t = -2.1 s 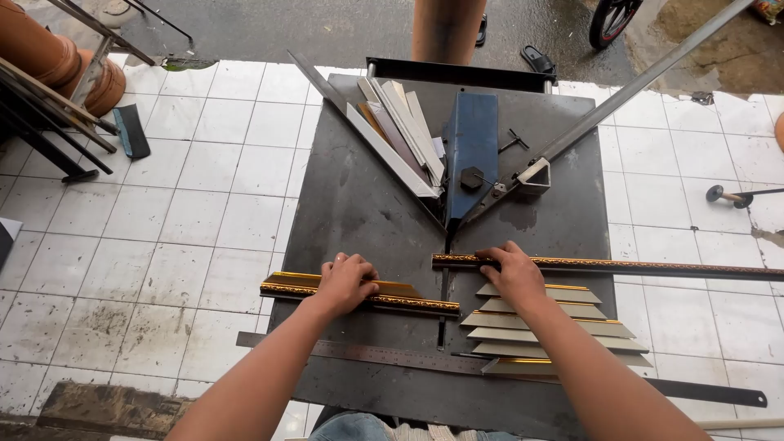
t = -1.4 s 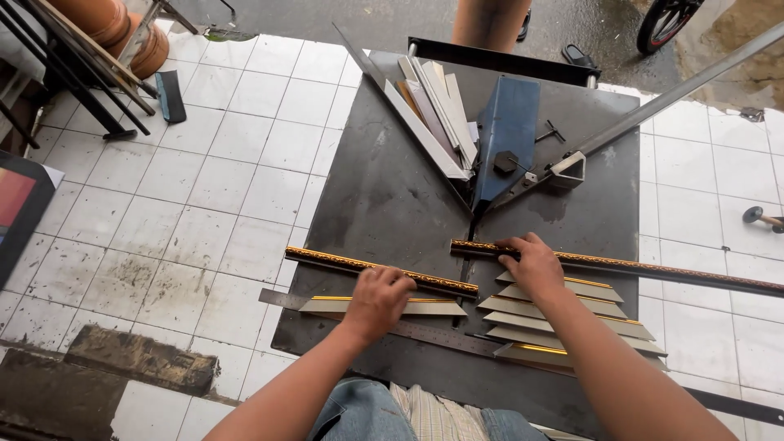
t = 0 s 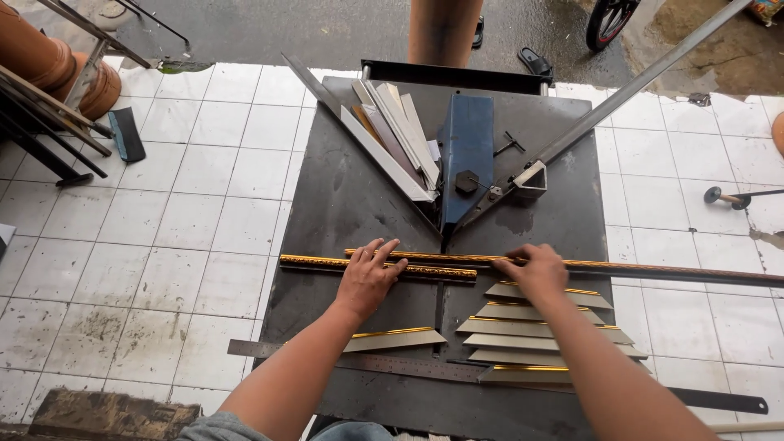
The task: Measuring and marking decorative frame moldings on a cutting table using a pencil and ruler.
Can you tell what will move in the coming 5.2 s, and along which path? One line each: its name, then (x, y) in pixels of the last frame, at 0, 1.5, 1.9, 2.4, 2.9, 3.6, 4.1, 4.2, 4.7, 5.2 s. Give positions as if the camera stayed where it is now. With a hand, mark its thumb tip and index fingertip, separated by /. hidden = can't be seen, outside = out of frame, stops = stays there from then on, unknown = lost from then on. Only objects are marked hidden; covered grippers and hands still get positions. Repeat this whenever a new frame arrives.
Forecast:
long black and gold molding strip: (570, 267) (532, 261) (528, 260) (529, 261) (527, 259) stops
short black and gold molding piece: (377, 268) (368, 253) (359, 251) (355, 249) (349, 247) stops
left hand: (394, 278)/(404, 263) (385, 261)/(399, 252) (376, 258)/(390, 250) (371, 257)/(384, 248) (364, 252)/(376, 245) (377, 255)/(379, 248) stops
right hand: (497, 264)/(510, 256) (523, 264)/(534, 255) (520, 262)/(530, 254) (514, 263)/(525, 255) (508, 259)/(518, 253) (505, 259)/(506, 252) stops

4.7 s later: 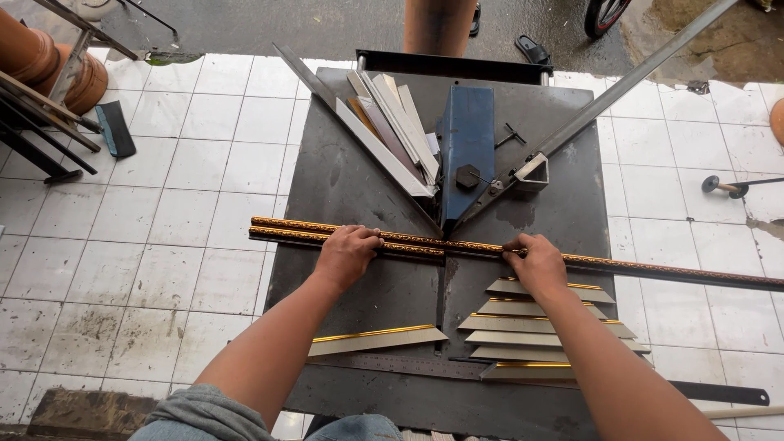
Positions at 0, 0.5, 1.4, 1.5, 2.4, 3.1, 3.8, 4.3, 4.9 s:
long black and gold molding strip: (524, 255) (525, 252) (529, 255) (530, 254) (612, 268) (589, 263) (583, 261) (564, 258) (559, 256)
short black and gold molding piece: (347, 245) (347, 243) (349, 244) (349, 245) (339, 258) (339, 259) (339, 261) (344, 259) (352, 261)
left hand: (374, 253)/(378, 246) (375, 250)/(379, 245) (375, 254)/(378, 247) (375, 253)/(378, 246) (365, 270)/(373, 251) (370, 268)/(379, 260) (371, 268)/(395, 249) (373, 267)/(389, 253) (375, 270)/(392, 254)
right hand: (506, 257)/(507, 248) (506, 256)/(508, 247) (507, 256)/(510, 249) (508, 255)/(515, 249) (497, 254)/(527, 250) (472, 252)/(484, 246) (548, 259)/(553, 252) (507, 256)/(512, 248) (530, 257)/(533, 245)

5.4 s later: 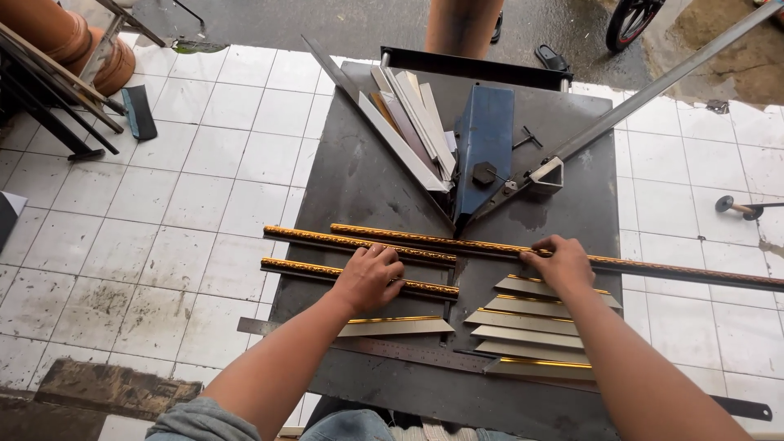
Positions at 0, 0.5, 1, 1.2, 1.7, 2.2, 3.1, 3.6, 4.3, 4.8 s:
long black and gold molding strip: (561, 257) (548, 255) (544, 256) (545, 257) (536, 255) (537, 259) (535, 252) (532, 252) (539, 251) (541, 253)
short black and gold molding piece: (360, 246) (358, 247) (365, 233) stops
left hand: (400, 284)/(395, 276) (397, 256)/(406, 254) (402, 245)/(412, 242) (403, 246)/(413, 244) (406, 244)/(414, 242) (404, 247)/(414, 239) stops
right hand: (522, 256)/(537, 248) (527, 257)/(533, 246) (510, 253)/(517, 246) (508, 253)/(514, 246) (492, 250)/(494, 242) (520, 256)/(522, 247) stops

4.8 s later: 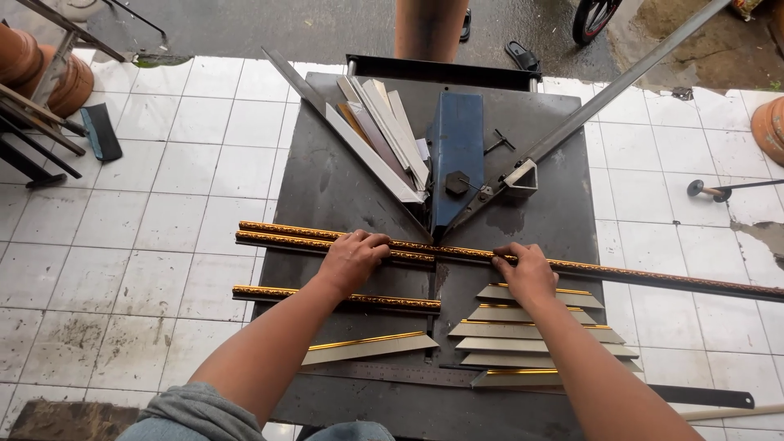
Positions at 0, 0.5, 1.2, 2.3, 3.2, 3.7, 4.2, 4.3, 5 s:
long black and gold molding strip: (518, 261) (516, 260) (605, 251) (591, 279) (557, 280) (544, 270) (519, 270) (519, 269) (512, 265)
short black and gold molding piece: (334, 250) (336, 249) (339, 229) (326, 270) stops
short black and gold molding piece: hidden hidden (341, 215) (327, 260) (329, 260) (329, 256) (333, 248) stops
left hand: (379, 259)/(386, 252) (380, 258)/(387, 251) (381, 239)/(387, 230) (400, 280)/(405, 262) (377, 274)/(378, 270) (378, 268)/(377, 265) (387, 255)/(384, 257) stops
right hand: (497, 260)/(496, 253) (496, 259)/(497, 253) (496, 239)/(496, 233) (459, 263)/(466, 252) (481, 272)/(490, 263) (507, 266)/(506, 257) (460, 263)/(460, 253) (467, 262)/(464, 250) (485, 260)/(482, 251)

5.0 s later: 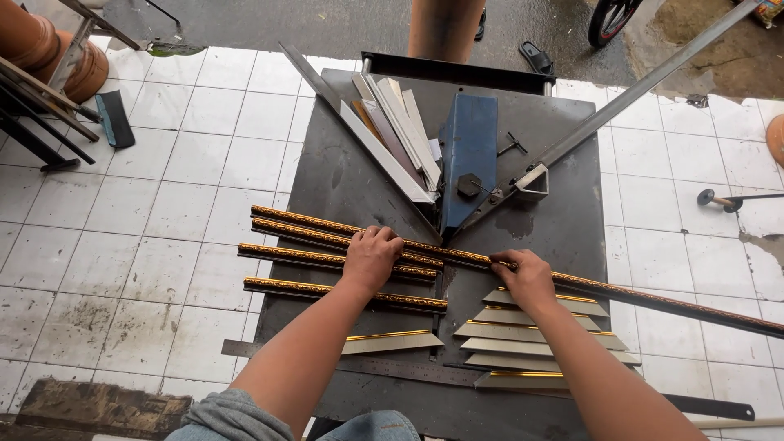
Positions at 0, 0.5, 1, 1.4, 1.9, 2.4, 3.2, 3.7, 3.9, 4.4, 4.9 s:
long black and gold molding strip: (522, 269) (524, 262) (526, 265) (519, 263) (519, 262) (606, 265) (623, 287) (626, 288) (629, 291) (581, 384) (496, 387)
short black and gold molding piece: hidden hidden hidden hidden hidden (345, 221) (343, 236) stops
left hand: (395, 257)/(393, 254) (398, 257)/(397, 254) (394, 254)/(392, 254) (395, 255)/(393, 254) (397, 254)/(393, 253) (394, 241)/(390, 241) (391, 260)/(389, 259) (479, 263)/(473, 239) (493, 260)/(470, 243) (431, 270)/(384, 302) (343, 372)/(318, 368)
right hand: (496, 263)/(492, 254) (502, 261)/(500, 250) (499, 258)/(497, 249) (500, 259)/(499, 250) (499, 259)/(498, 250) (494, 248)/(495, 239) (498, 267)/(499, 260) (484, 271)/(477, 266) (467, 264)/(469, 272) (441, 340)/(460, 300) (512, 413)/(520, 389)

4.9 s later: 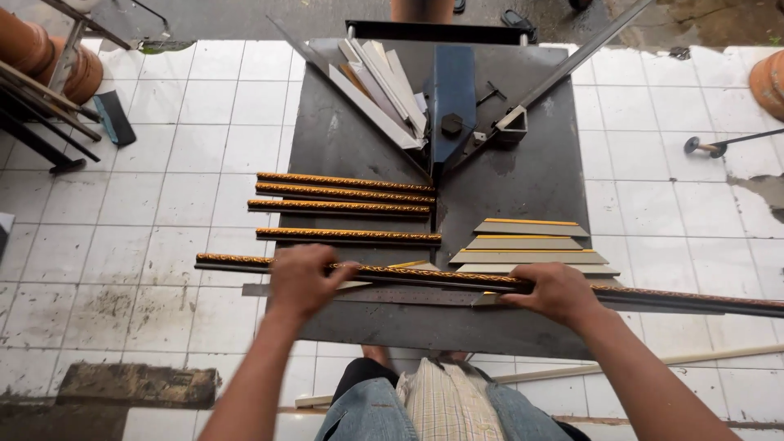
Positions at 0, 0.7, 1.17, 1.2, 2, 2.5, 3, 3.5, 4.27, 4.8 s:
long black and gold molding strip: (490, 283) (450, 315) stops
short black and gold molding piece: (348, 236) (348, 236) (348, 236) (348, 236) (348, 236) (348, 236) (347, 260) stops
short black and gold molding piece: (338, 209) (338, 209) (338, 209) (338, 209) (340, 211) (341, 223) (337, 248) stops
short black and gold molding piece: (345, 195) (345, 195) (345, 195) (345, 195) (346, 196) (348, 215) (343, 238) stops
short black and gold molding piece: (345, 184) (345, 184) (345, 184) (345, 184) (345, 184) (345, 184) (345, 184) (347, 182) (370, 148) (381, 138)
left hand: (356, 269)/(334, 270) (368, 322)/(376, 302) (368, 326)/(365, 303) (369, 326)/(365, 302) (394, 216)/(382, 186) (406, 242)/(386, 210) (403, 251)/(381, 232) (408, 202)/(381, 178) (400, 194)/(392, 157) (402, 193)/(401, 156)
right hand: (503, 298)/(510, 281) (487, 328)/(478, 308) (481, 331)/(478, 314) (480, 331)/(478, 313) (475, 258)/(473, 257) (482, 251)/(479, 250) (492, 222)/(501, 215) (479, 193)/(487, 181) (488, 193)/(488, 182) (488, 194)/(487, 182)

